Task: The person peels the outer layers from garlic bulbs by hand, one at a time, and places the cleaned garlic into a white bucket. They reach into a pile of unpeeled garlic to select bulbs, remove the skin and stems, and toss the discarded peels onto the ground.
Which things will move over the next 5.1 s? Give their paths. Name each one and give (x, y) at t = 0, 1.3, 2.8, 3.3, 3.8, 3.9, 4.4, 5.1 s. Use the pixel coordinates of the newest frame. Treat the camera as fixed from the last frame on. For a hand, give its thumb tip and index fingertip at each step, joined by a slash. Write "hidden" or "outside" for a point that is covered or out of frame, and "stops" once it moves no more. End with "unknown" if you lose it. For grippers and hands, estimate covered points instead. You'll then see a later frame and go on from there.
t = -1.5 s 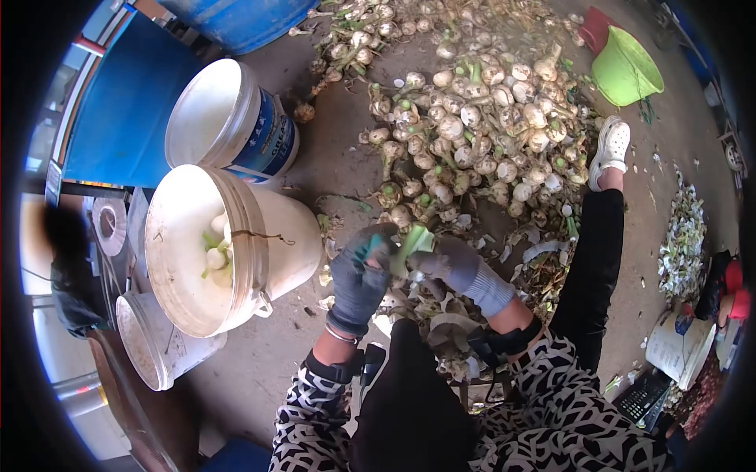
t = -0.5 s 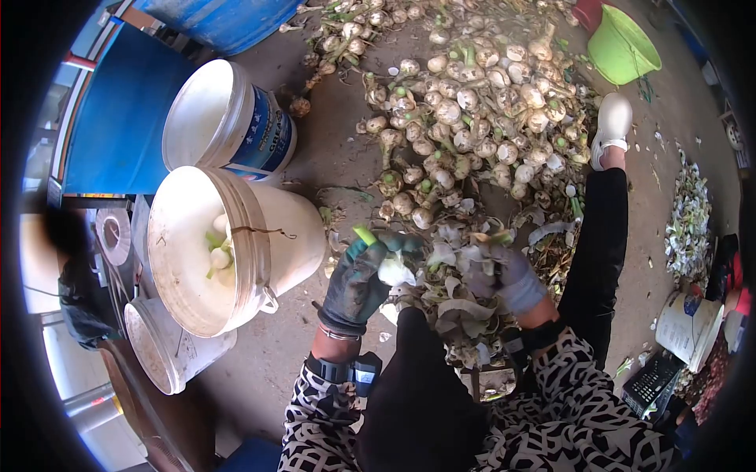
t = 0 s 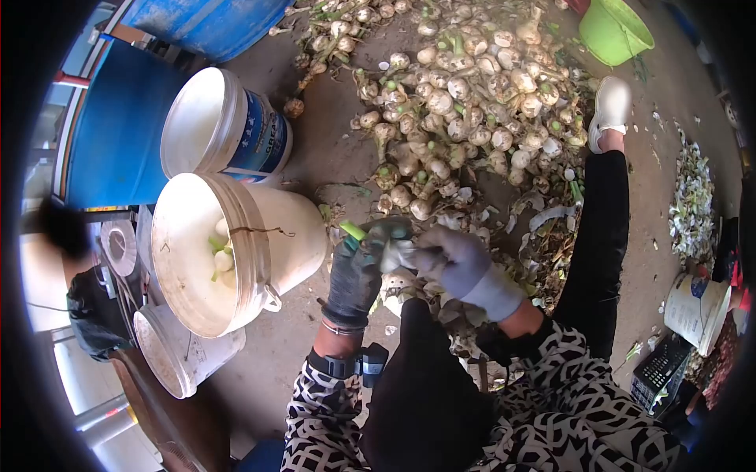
garlic bulb with pale stem: (421, 209) (421, 209) (396, 236) (395, 247) (376, 259) (366, 260) (354, 262) hidden
garlic bulb with green stem: hidden hidden hidden hidden (439, 202) (439, 202) (439, 202) (431, 223)
left hand: (395, 246)/(390, 232) (343, 234)/(389, 211) (413, 253)/(386, 212) (373, 227)/(375, 214) (363, 234)/(385, 216) (346, 231)/(376, 207) (325, 234)/(362, 213) (228, 280)/(198, 254)
right hand: (412, 260)/(425, 253) (439, 280)/(440, 276) (413, 229)/(417, 226) (422, 234)/(411, 240) (473, 224)/(467, 252) (498, 234)/(480, 253) (435, 277)/(438, 275) (443, 228)/(436, 202)

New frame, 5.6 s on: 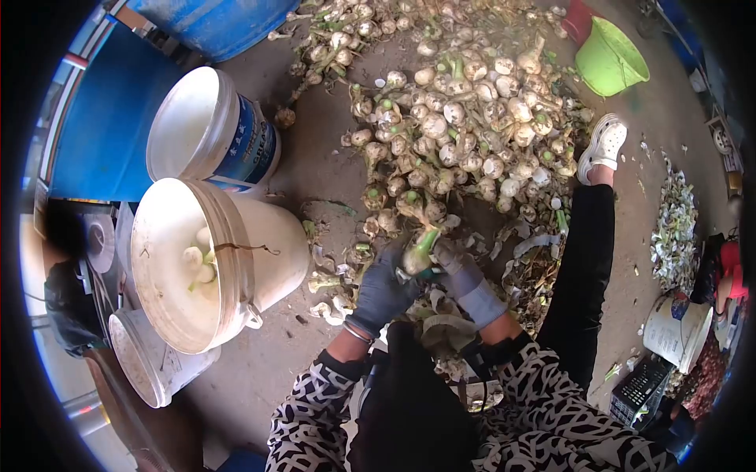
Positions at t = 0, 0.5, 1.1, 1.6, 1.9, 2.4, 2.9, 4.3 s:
garlic bulb with green stem: (416, 260) (392, 275) (361, 287) (249, 299) (167, 290) hidden hidden hidden
large garlic bulb with green stem: (410, 203) (410, 203) (410, 203) (410, 203) (410, 203) (390, 250) (380, 280) (178, 291)
left hand: (429, 279)/(403, 235) (406, 278)/(393, 246) (347, 268)/(370, 258) (213, 294)/(220, 257) (168, 298)/(121, 288) (409, 274)/(377, 223) (399, 290)/(398, 258) (149, 293)/(147, 255)
right hand: (433, 251)/(427, 242) (421, 276)/(414, 277) (457, 285)/(431, 289) (478, 332)/(478, 317) (425, 229)/(439, 207) (410, 232)/(404, 224) (410, 284)/(401, 283) (481, 299)/(487, 279)

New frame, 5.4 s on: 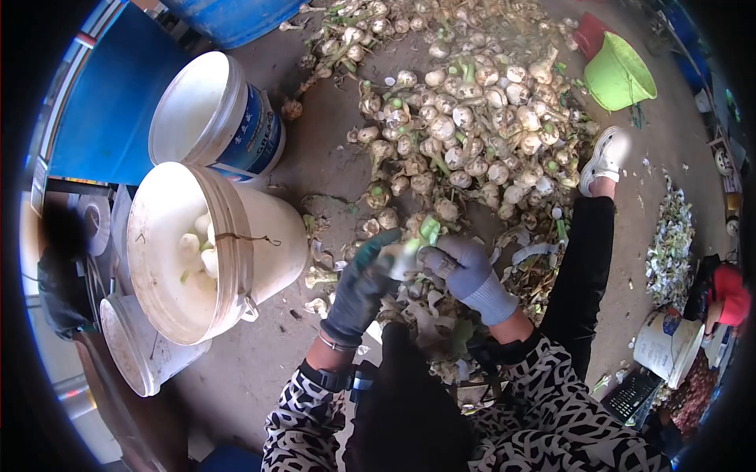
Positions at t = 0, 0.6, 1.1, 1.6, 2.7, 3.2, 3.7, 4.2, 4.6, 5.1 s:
garlic bulb with green stem: (402, 260) (391, 285) (348, 249) (180, 255) hidden hidden hidden hidden hidden hidden
large garlic bulb with thick green stem: (446, 210) (446, 210) (446, 210) (446, 207) (402, 274) (401, 282) (395, 282) (350, 269) (370, 283) (368, 278)
left hand: (412, 279)/(391, 234) (399, 280)/(401, 263) (319, 235)/(345, 224) (197, 262)/(146, 237) (396, 278)/(402, 253) (415, 292)/(401, 249) (387, 276)/(392, 254) (320, 250)/(348, 241) (357, 272)/(374, 259) (340, 261)/(364, 249)
right hand: (424, 257)/(421, 258) (417, 267)/(397, 267) (528, 345)/(505, 340) (445, 227)/(450, 203) (436, 284)/(429, 278) (419, 275)/(414, 267) (426, 278)/(400, 264) (491, 346)/(477, 316) (386, 309)/(400, 307) (391, 304)/(402, 295)

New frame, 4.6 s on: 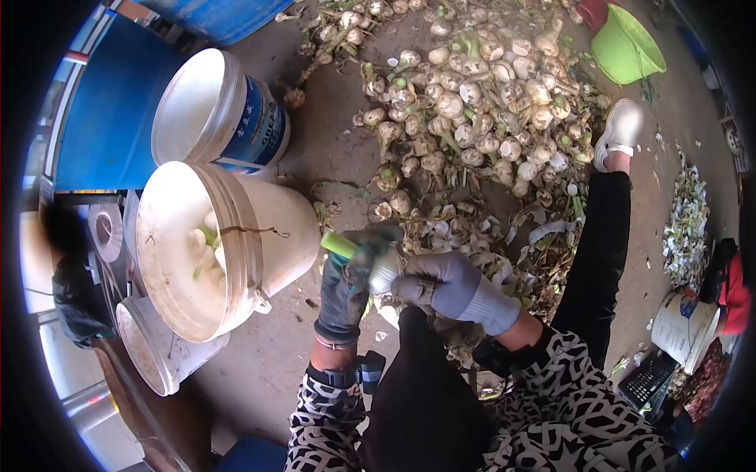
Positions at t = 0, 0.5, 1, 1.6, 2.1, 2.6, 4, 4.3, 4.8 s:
large garlic bulb with thick green stem: (382, 269) (379, 263) (360, 271) (358, 243) (198, 312) (210, 261) stops
dirty garlic bulb with short stem: (400, 202) (400, 202) (400, 202) (400, 202) (400, 202) (400, 241) (365, 261) (358, 255) (264, 319)
left hand: (364, 258)/(384, 243) (347, 247)/(372, 234) (322, 244)/(356, 238) (327, 230)/(352, 217) (189, 311)/(174, 280) (410, 256)/(379, 218) (339, 230)/(377, 224) (330, 231)/(360, 218) (224, 294)/(241, 273)
right hand: (397, 295)/(413, 293) (403, 290)/(414, 280) (435, 297)/(443, 299) (396, 300)/(390, 286) (410, 225)/(413, 211) (413, 234)/(401, 219) (494, 341)/(484, 332) (482, 362)/(476, 354) (464, 260)/(470, 248)

